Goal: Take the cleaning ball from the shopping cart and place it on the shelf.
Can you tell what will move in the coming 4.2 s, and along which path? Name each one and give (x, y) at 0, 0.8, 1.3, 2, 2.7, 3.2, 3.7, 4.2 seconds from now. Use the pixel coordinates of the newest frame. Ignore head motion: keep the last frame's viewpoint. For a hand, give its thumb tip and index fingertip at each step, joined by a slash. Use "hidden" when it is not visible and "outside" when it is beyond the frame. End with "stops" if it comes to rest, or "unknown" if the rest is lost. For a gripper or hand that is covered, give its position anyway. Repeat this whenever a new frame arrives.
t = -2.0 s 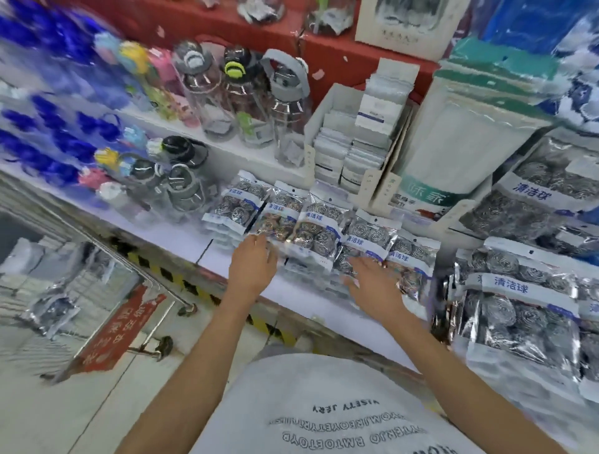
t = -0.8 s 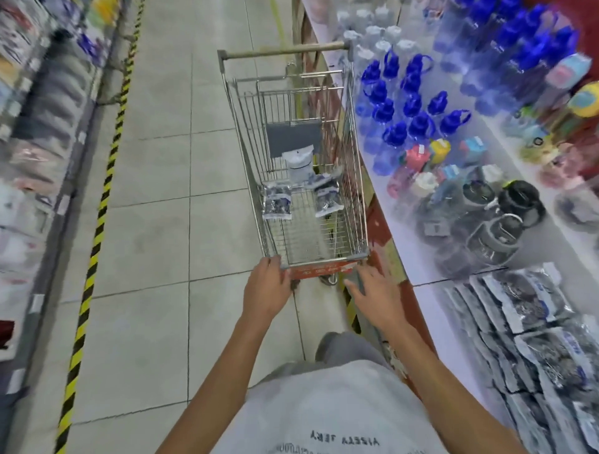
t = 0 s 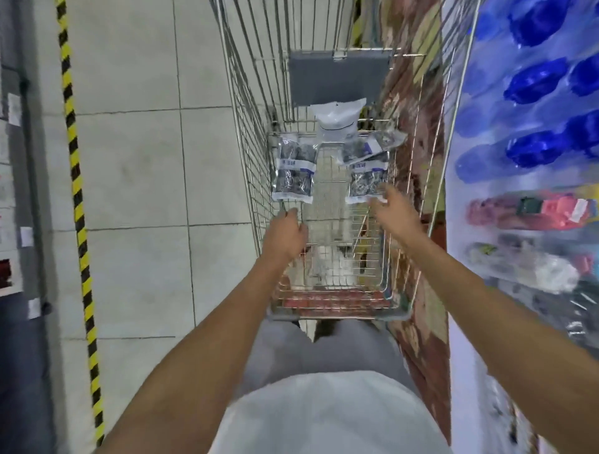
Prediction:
steel scourer pack: (295, 170) (299, 165) (307, 182) (315, 233) (387, 378) outside outside outside
steel scourer pack: (367, 179) (351, 183) (359, 188) (390, 249) outside outside outside outside
left hand: (304, 221)/(295, 213) (303, 177)/(281, 172) (308, 198)/(295, 187) (313, 257)/(303, 227) (372, 407)/(383, 373) outside outside outside
right hand: (368, 195)/(375, 187) (357, 173)/(374, 175) (350, 192)/(360, 187) (388, 256)/(405, 251) outside outside outside outside

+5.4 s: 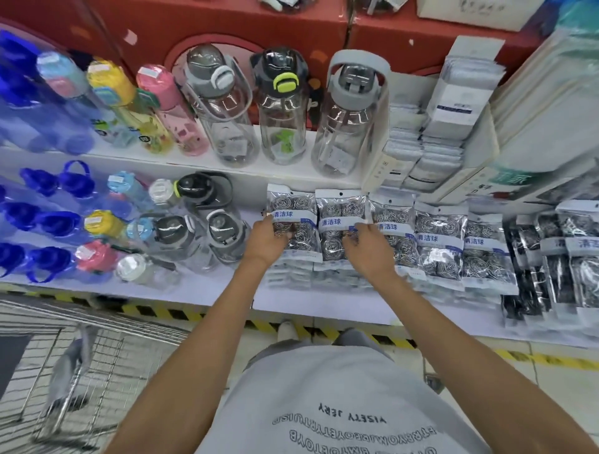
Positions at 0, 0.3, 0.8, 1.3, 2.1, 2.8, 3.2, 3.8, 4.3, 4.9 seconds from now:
steel scourer pack: (62, 384) (62, 384) (62, 384) (62, 384) (62, 384) (84, 359) (91, 377) (103, 381) (104, 383) (96, 387)
steel scourer pack: (80, 349) (80, 349) (80, 349) (80, 349) (80, 349) (73, 330) (93, 335) (137, 343) (129, 350) (125, 359)
left hand: (291, 235)/(279, 225) (261, 272)/(249, 260) outside/(140, 445) outside (11, 452)/(18, 453) (48, 383)/(59, 383) (55, 402)/(56, 401) (52, 408)/(43, 420) (84, 401)/(101, 403) (75, 402)/(78, 402)
right hand: (345, 238)/(356, 229) (310, 273)/(312, 247) (217, 391)/(209, 359) outside/(78, 445) (51, 380)/(72, 364) (66, 342)/(72, 347) (85, 342)/(90, 339) (128, 346)/(133, 338) (118, 353)/(127, 347) (107, 364)/(128, 355)

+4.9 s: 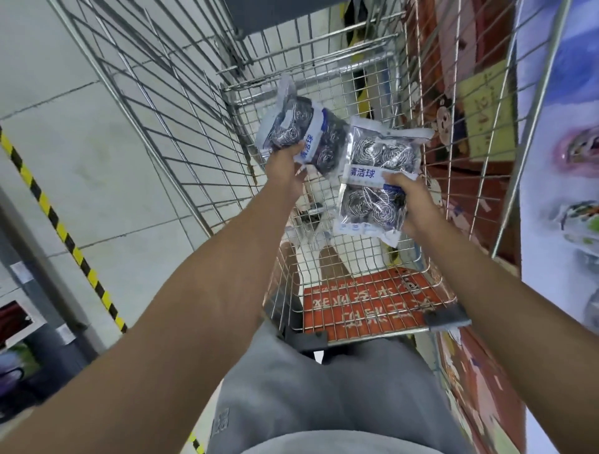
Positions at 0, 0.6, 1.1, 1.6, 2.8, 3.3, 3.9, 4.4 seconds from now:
steel scourer pack: (304, 131) (318, 207) (387, 343) outside outside outside outside outside
steel scourer pack: (378, 180) (443, 276) outside outside outside outside outside outside
left hand: (308, 150)/(303, 146) (315, 238)/(298, 199) outside/(384, 379) outside outside outside outside outside
right hand: (381, 176)/(385, 181) (463, 302)/(456, 250) outside outside outside outside outside outside

